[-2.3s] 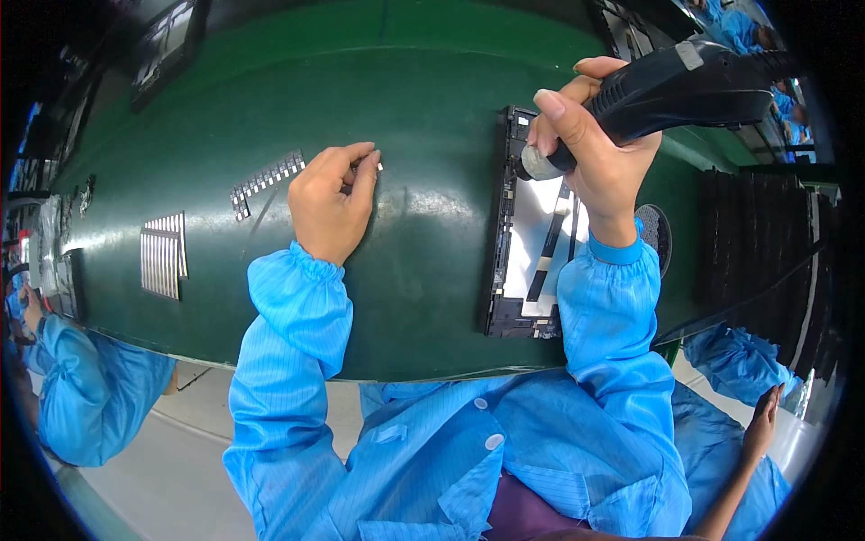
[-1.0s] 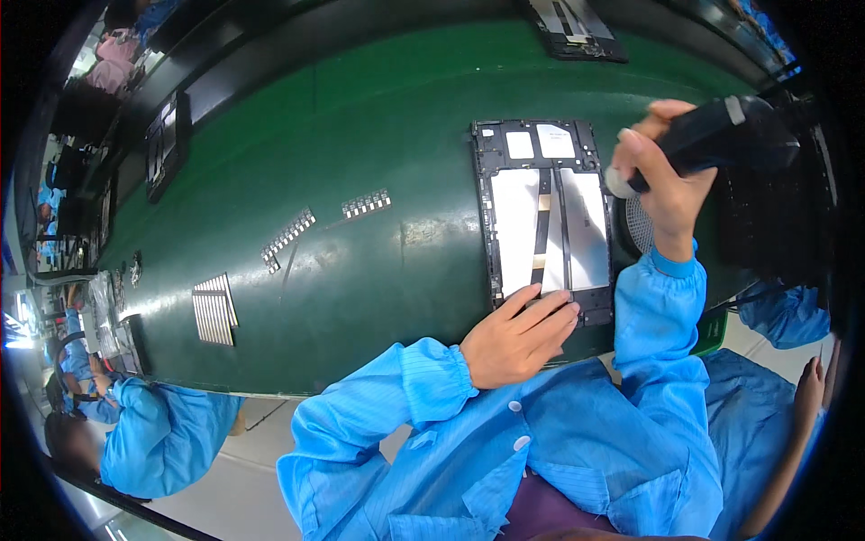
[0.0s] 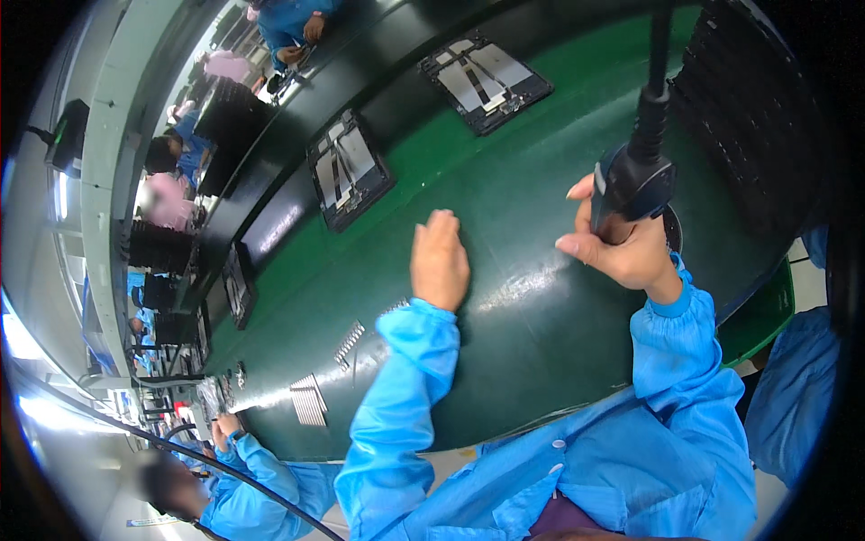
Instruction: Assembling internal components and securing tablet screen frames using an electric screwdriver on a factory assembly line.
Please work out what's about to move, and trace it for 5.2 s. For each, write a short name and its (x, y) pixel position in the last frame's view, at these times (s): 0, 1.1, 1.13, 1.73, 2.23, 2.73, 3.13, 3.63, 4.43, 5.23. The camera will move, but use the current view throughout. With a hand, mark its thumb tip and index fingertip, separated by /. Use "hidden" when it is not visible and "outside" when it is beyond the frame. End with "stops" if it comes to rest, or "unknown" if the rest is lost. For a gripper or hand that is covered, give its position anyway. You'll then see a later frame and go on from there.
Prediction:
black electric screwdriver: (631, 189) (606, 178) (621, 167) (678, 110) (669, 109) (659, 111) (693, 109) (699, 109) hidden (449, 134)
black tablet screen frame with silver backing: (487, 84) (456, 119) (469, 130) (551, 262) (560, 225) (544, 243) stops
left hand: (450, 235)/(449, 214) (430, 168)/(427, 141) (439, 189)/(438, 158) (565, 372)/(570, 338) (565, 320)/(573, 309) (500, 292)/(495, 282) (490, 235)/(489, 234) (498, 232)/(493, 229) (523, 251)/(507, 238) (525, 253)/(509, 240)
right hand: (563, 247)/(572, 203) (626, 186)/(583, 198) (637, 176)/(591, 189) (718, 98)/(646, 97) (704, 91)/(640, 94) (701, 94)/(635, 90) (734, 113)/(651, 93) (745, 115)/(656, 89) unknown

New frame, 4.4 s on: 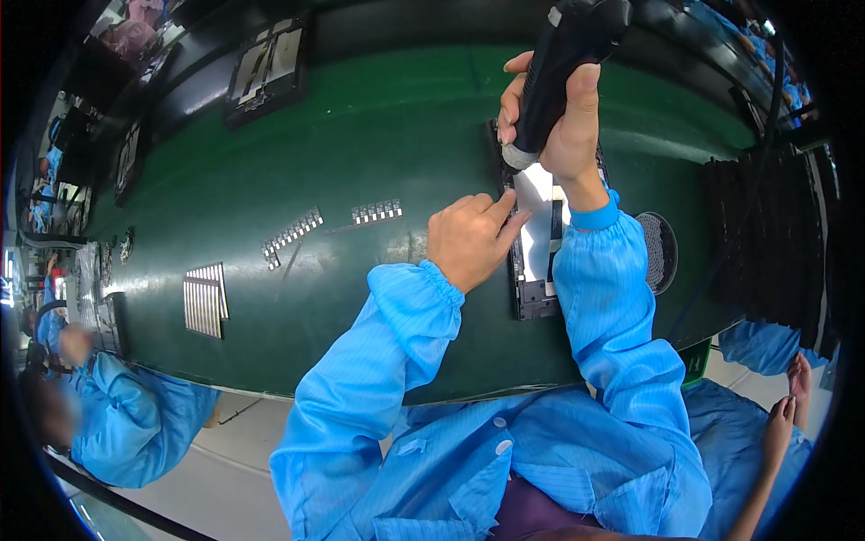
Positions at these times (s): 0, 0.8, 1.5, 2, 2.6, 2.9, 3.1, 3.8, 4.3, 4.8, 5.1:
black electric screwdriver: hidden (568, 74) (580, 75) (568, 74) (553, 84) (555, 87) (533, 86) (719, 195) (702, 184) (704, 186) (708, 193)
short strip of metal clips: (377, 211) (377, 211) (377, 211) (377, 211) (377, 211) (373, 216) (371, 220) (410, 210) (407, 213) (413, 200) (414, 206)
left hand: (523, 216)/(510, 196) (524, 219)/(511, 199) (507, 197)/(500, 187) (526, 221)/(514, 199) (523, 222)/(510, 200) (442, 226)/(433, 194) (355, 234)/(340, 209) (377, 216)/(386, 195) (365, 210)/(384, 197) (371, 210)/(378, 193) (373, 207)/(381, 189)

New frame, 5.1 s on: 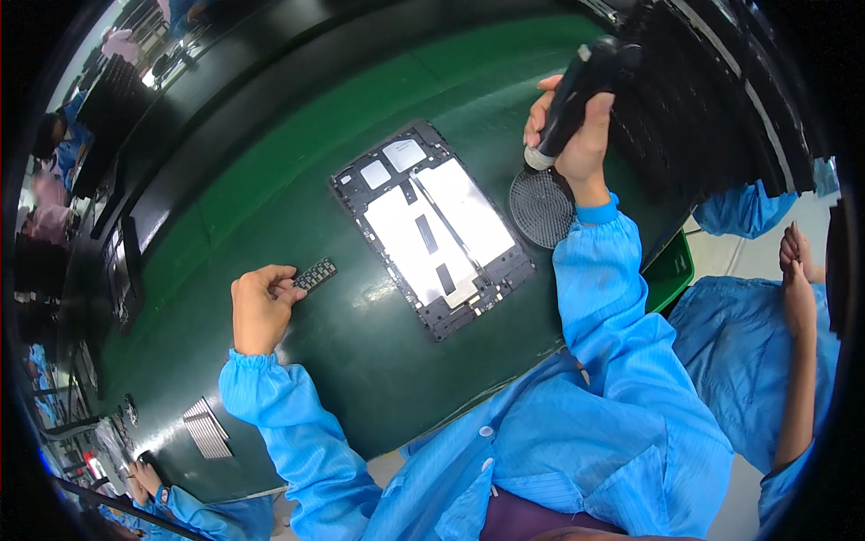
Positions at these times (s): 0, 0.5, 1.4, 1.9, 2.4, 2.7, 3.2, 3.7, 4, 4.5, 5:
black electric screwdriver: (578, 97) (428, 86) (344, 131) (344, 128) (336, 153) (335, 147) (311, 167) (372, 74) (377, 83) (392, 86) (415, 77)
black tablet screen frame with silver backing: (432, 230) (432, 230) (432, 230) (432, 230) (432, 230) (432, 230) (429, 215) (299, 114) (227, 137) stops
short strip of metal clips: (315, 276) (311, 269) (306, 271) (301, 269) (302, 272) (300, 266) (300, 273) stops
left hand: (291, 291)/(290, 272) (299, 277)/(297, 260) (304, 276)/(300, 261) (304, 267)/(301, 260) (307, 269)/(303, 265) (305, 270)/(297, 262) (443, 333)/(434, 323) (344, 184)/(340, 162) (329, 180)/(318, 162) (342, 178)/(331, 162) (353, 176)/(341, 158)
right hand: (616, 96)/(539, 87) (505, 68)/(368, 95) (380, 108)/(307, 143) (381, 115)/(307, 146) (375, 146)/(306, 166) (354, 162)/(306, 174) (333, 177)/(290, 176) (384, 85)/(361, 89) (351, 118)/(376, 88) (374, 134)/(388, 122) (385, 132)/(396, 122)

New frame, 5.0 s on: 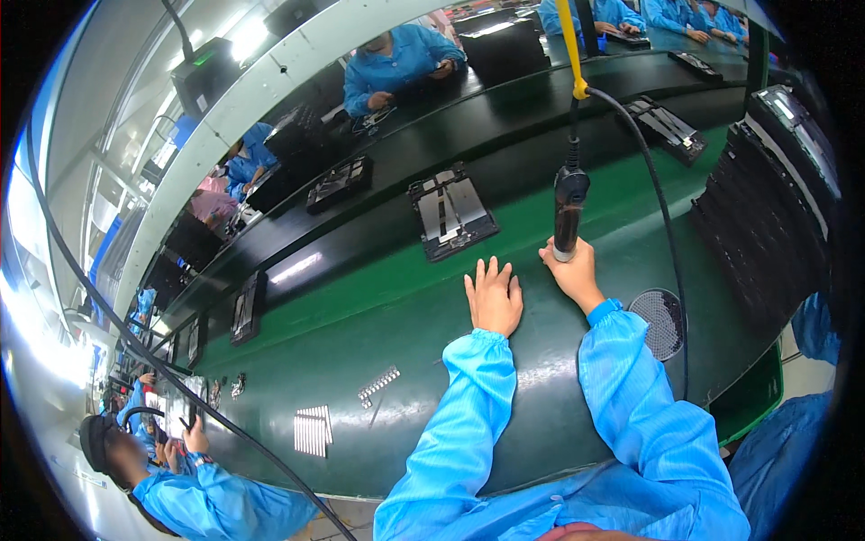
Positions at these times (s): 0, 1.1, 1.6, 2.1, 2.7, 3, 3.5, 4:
black electric screwdriver: (569, 210) (566, 220) (525, 223) (530, 223) (524, 228) (530, 212) (516, 187) (515, 165)
left hand: (513, 281)/(506, 265) (532, 295)/(536, 272) (525, 294)/(525, 274) unknown
right hand: (543, 251)/(552, 245) (519, 277)/(530, 261) (508, 279)/(524, 269) (518, 277)/(536, 265) (525, 272)/(541, 261) (525, 272)/(540, 260) (539, 333)/(549, 312) (540, 377)/(563, 331)

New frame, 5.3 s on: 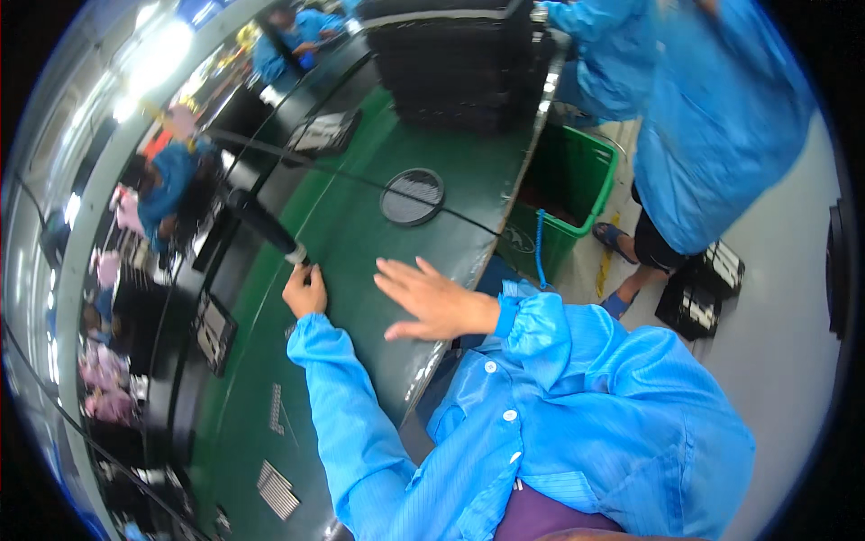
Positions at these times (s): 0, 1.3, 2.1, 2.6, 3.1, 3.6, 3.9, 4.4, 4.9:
black electric screwdriver: (268, 227) (308, 184) (349, 197) (298, 266) (287, 259) (325, 186) (336, 165) (391, 121) (384, 122)
black tablet screen frame with silver backing: (322, 135) (322, 135) (322, 135) (322, 135) (279, 194) (309, 268) (314, 293) (307, 277) (307, 277)
round perforated screw tray: (412, 196) (412, 196) (412, 196) (412, 196) (412, 196) (412, 196) (412, 196) (412, 196) (388, 198)
left hand: (315, 266)/(309, 265) (336, 264)/(336, 262) (302, 354)/(293, 346) (321, 234)/(304, 227) (288, 215)/(283, 187) (337, 333)/(327, 293) (372, 358)/(362, 323) (432, 261)/(404, 209) (422, 220)/(386, 177)
right hand: (392, 338)/(380, 276) (297, 216)/(301, 204) (335, 249)/(324, 217) (314, 280)/(302, 251) (311, 271)/(301, 244) (318, 230)/(316, 206) (322, 204)/(317, 178) (371, 145)/(376, 125) (366, 144)/(373, 123)

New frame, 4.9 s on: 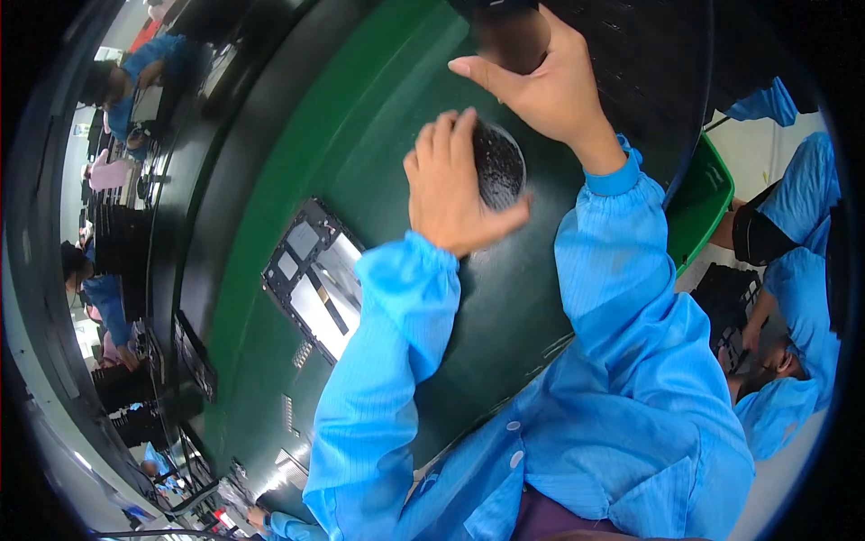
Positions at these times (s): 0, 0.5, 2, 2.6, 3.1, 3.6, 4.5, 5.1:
black electric screwdriver: (511, 30) (508, 32) (507, 32) (495, 32) (507, 25) (529, 4) (493, 39) (499, 94)
black tablet screen frame with silver backing: (324, 281) (324, 281) (324, 281) (324, 281) (324, 281) (324, 281) (324, 281) (354, 298)
round perforated screw tray: (480, 169) (451, 159) (453, 148) (459, 146) (456, 138) (437, 113) (487, 228) (487, 228)
left hand: (519, 202)/(474, 114) (508, 192)/(466, 121) (520, 236)/(489, 149) (517, 181)/(472, 110) (504, 162)/(445, 96) (487, 121)/(420, 67) (447, 241)/(439, 214) (408, 373)/(382, 354)
right hand: (460, 64)/(481, 22) (459, 73)/(479, 38) (461, 78)/(479, 44) (458, 79)/(469, 42) (456, 72)/(473, 34) (476, 50)/(493, 20) (454, 70)/(468, 26) (414, 152)/(418, 100)

